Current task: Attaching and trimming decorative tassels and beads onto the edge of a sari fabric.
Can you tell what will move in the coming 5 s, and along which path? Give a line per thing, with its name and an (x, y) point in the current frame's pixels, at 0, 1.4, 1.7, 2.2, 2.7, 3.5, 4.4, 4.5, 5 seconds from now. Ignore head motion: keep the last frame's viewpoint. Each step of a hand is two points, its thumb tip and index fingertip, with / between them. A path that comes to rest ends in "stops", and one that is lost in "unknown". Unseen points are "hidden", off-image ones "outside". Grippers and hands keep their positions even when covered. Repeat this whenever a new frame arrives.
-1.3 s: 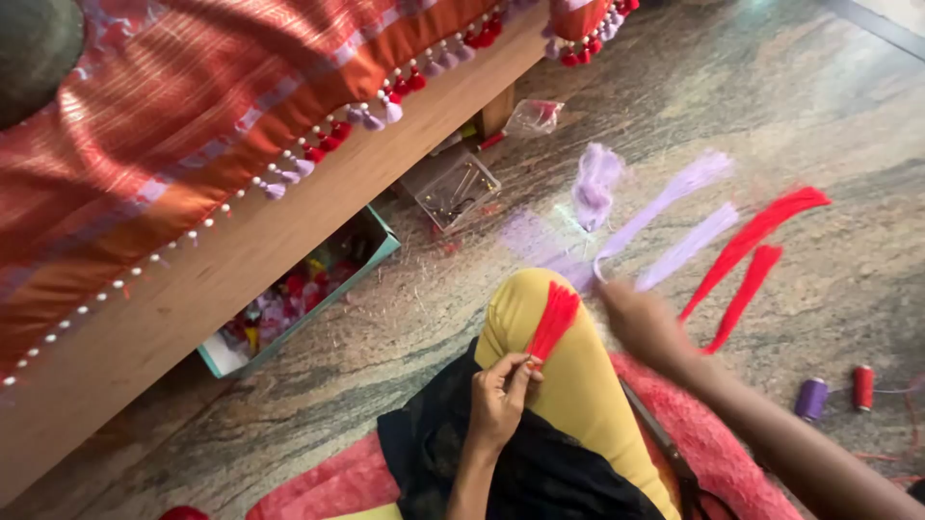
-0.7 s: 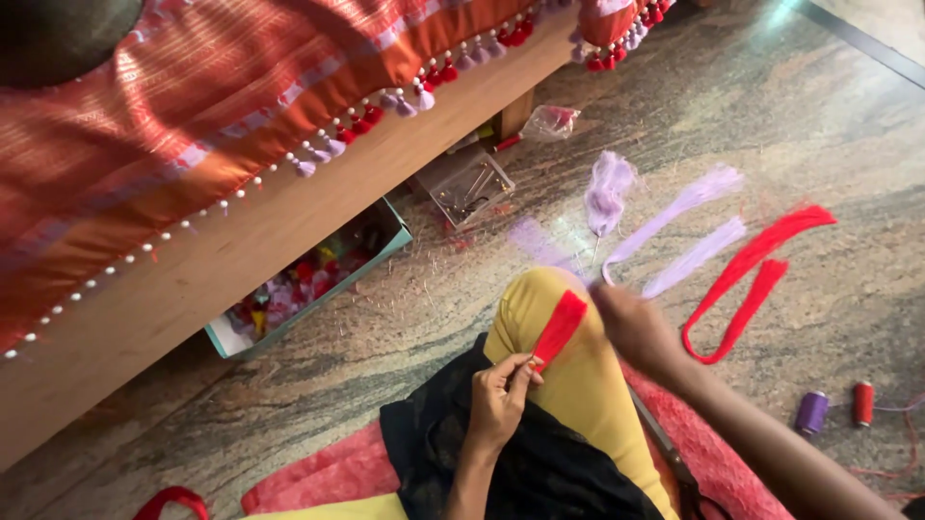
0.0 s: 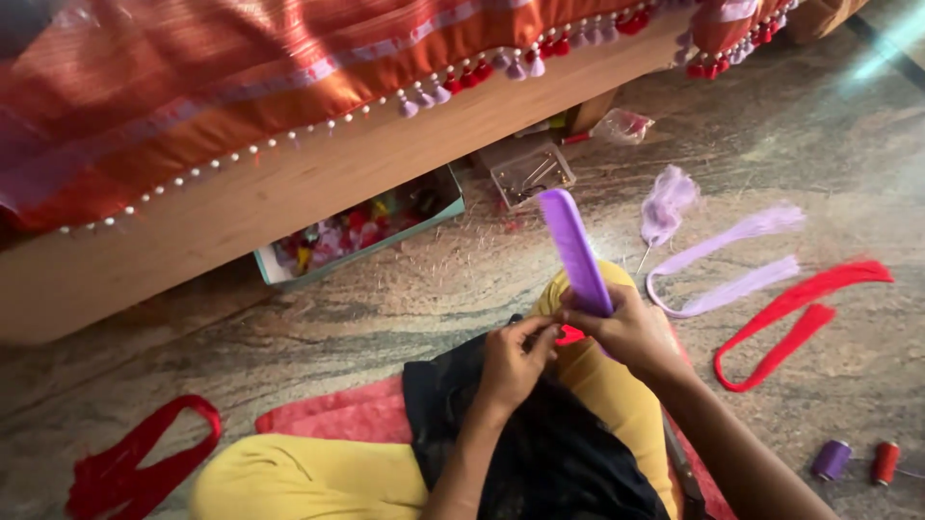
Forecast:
purple plastic comb: (575, 254) (683, 247) (717, 237) (604, 227) (527, 233) (534, 310) stops
short red thread tassel bundle: (569, 335) hidden hidden (606, 319) (500, 331) (451, 242) (449, 185) (447, 184) (419, 156)
left hand: (556, 328)/(560, 318) (404, 376)/(403, 359) (319, 388)/(321, 372) (455, 339)/(462, 326) (486, 298)/(491, 289) (450, 222)/(458, 217) (404, 129)/(409, 130) (404, 128)/(409, 130) (393, 135)/(399, 137)
right hand: (564, 315)/(563, 301) (717, 293)/(724, 274) (738, 293)/(750, 274) (594, 271)/(591, 265) (529, 264)/(529, 275) (459, 190)/(455, 192) (456, 155)/(450, 153) (444, 148)/(438, 143) (412, 124)/(404, 119)

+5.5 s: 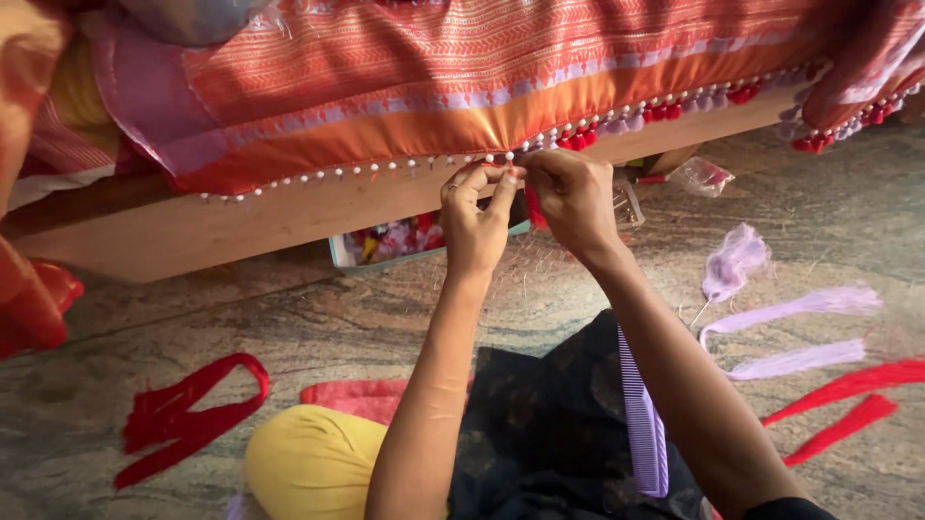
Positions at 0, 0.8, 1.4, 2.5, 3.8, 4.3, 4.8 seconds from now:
short red thread tassel bundle: (535, 208) (527, 202) (537, 212) (547, 204) (530, 169) (524, 167) (520, 157)
left hand: (511, 172)/(515, 173) (515, 177)/(519, 177) (527, 174)/(522, 175) (535, 154)/(551, 146) (521, 156)/(541, 159) (514, 157)/(536, 161) (512, 155)/(533, 161)
right hand: (529, 167)/(523, 157) (528, 172)/(524, 161) (538, 185)/(526, 157) (552, 132)/(542, 126) outside outside outside

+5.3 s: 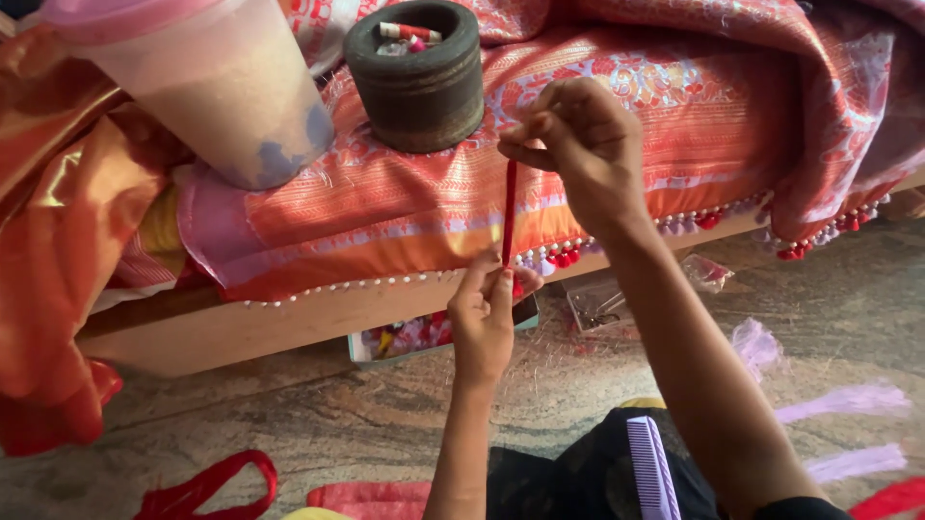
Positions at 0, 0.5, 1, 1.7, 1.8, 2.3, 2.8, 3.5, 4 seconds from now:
short red thread tassel bundle: (509, 231) (527, 305) (500, 271) (530, 293) (530, 293) (539, 311) (560, 317) (522, 320) (519, 303)
left hand: (508, 272)/(515, 250) (513, 276)/(499, 282) (501, 272)/(493, 284) (521, 279)/(520, 283) (525, 287)/(523, 291) (516, 279)/(536, 278) (519, 289)/(531, 285) (511, 298)/(528, 300) (512, 280)/(522, 272)
right hand: (541, 117)/(535, 109) (549, 365)/(546, 371) (502, 265)/(493, 274) (524, 285)/(510, 292) (526, 290)/(518, 301) (541, 301)/(526, 313) (583, 350)/(564, 364) (516, 285)/(504, 293) (518, 297)/(509, 305)

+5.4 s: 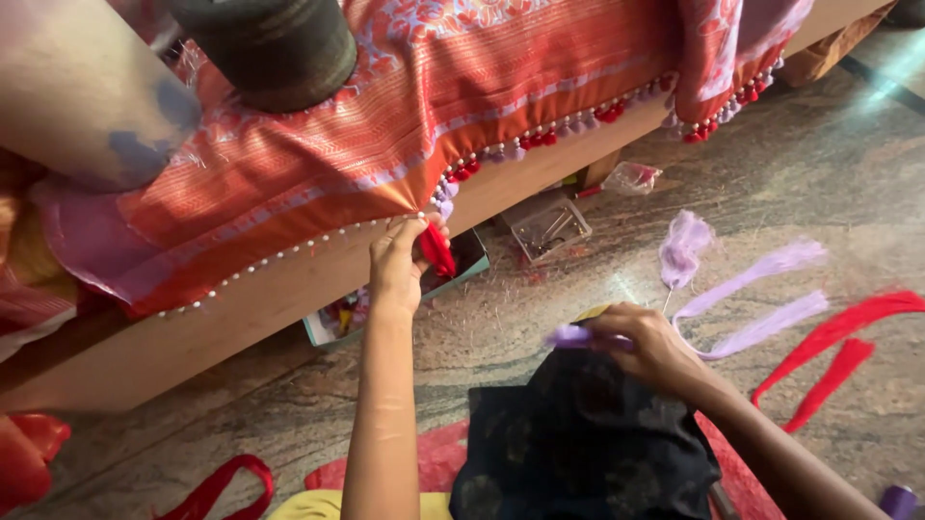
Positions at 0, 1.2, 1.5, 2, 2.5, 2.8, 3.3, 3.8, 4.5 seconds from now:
purple plastic comb: (593, 339) (490, 223) (494, 204) (528, 234) (530, 231) (544, 261) (540, 444) stops
short red thread tassel bundle: (437, 248) (434, 250) (439, 255) (433, 254) (434, 266) (440, 264) (433, 273) (446, 257) (463, 263)
left hand: (419, 220)/(433, 218) (416, 231)/(431, 226) (418, 230)/(431, 227) (421, 236)/(433, 227) (418, 240)/(431, 231) (418, 244)/(437, 241) (432, 263)/(442, 258) (418, 264)/(420, 246) (454, 254)/(453, 244)
right hand: (597, 348)/(584, 331) (494, 260)/(462, 253) (490, 242)/(469, 233) (487, 225)/(479, 231) (486, 243)/(470, 249) (510, 256)/(499, 256) (493, 300)/(488, 302) (443, 255)/(438, 263) (444, 242)/(436, 251)

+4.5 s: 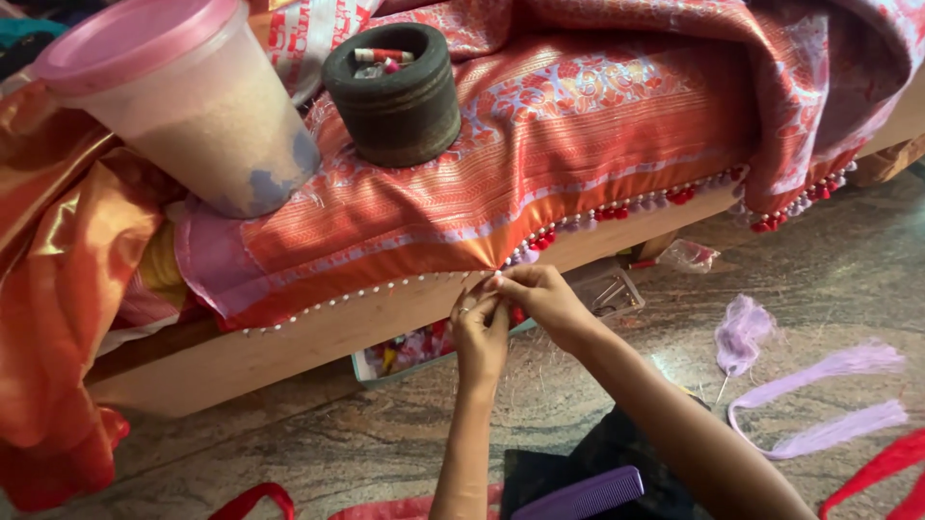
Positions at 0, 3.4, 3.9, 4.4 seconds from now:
short red thread tassel bundle: (513, 306) (522, 312) (519, 285) (501, 306)
left hand: (506, 296)/(505, 287) (520, 292)/(524, 296) (520, 287)/(523, 291) (515, 287)/(519, 298)

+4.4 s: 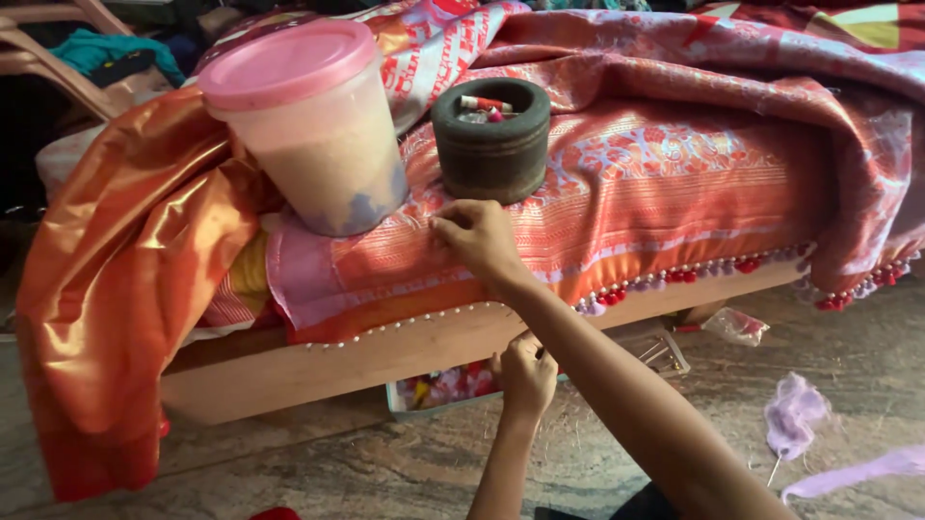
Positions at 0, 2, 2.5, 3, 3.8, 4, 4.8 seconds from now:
short red thread tassel bundle: (542, 354) (556, 353) (557, 356) stops
right hand: (433, 220)/(432, 224) outside unknown

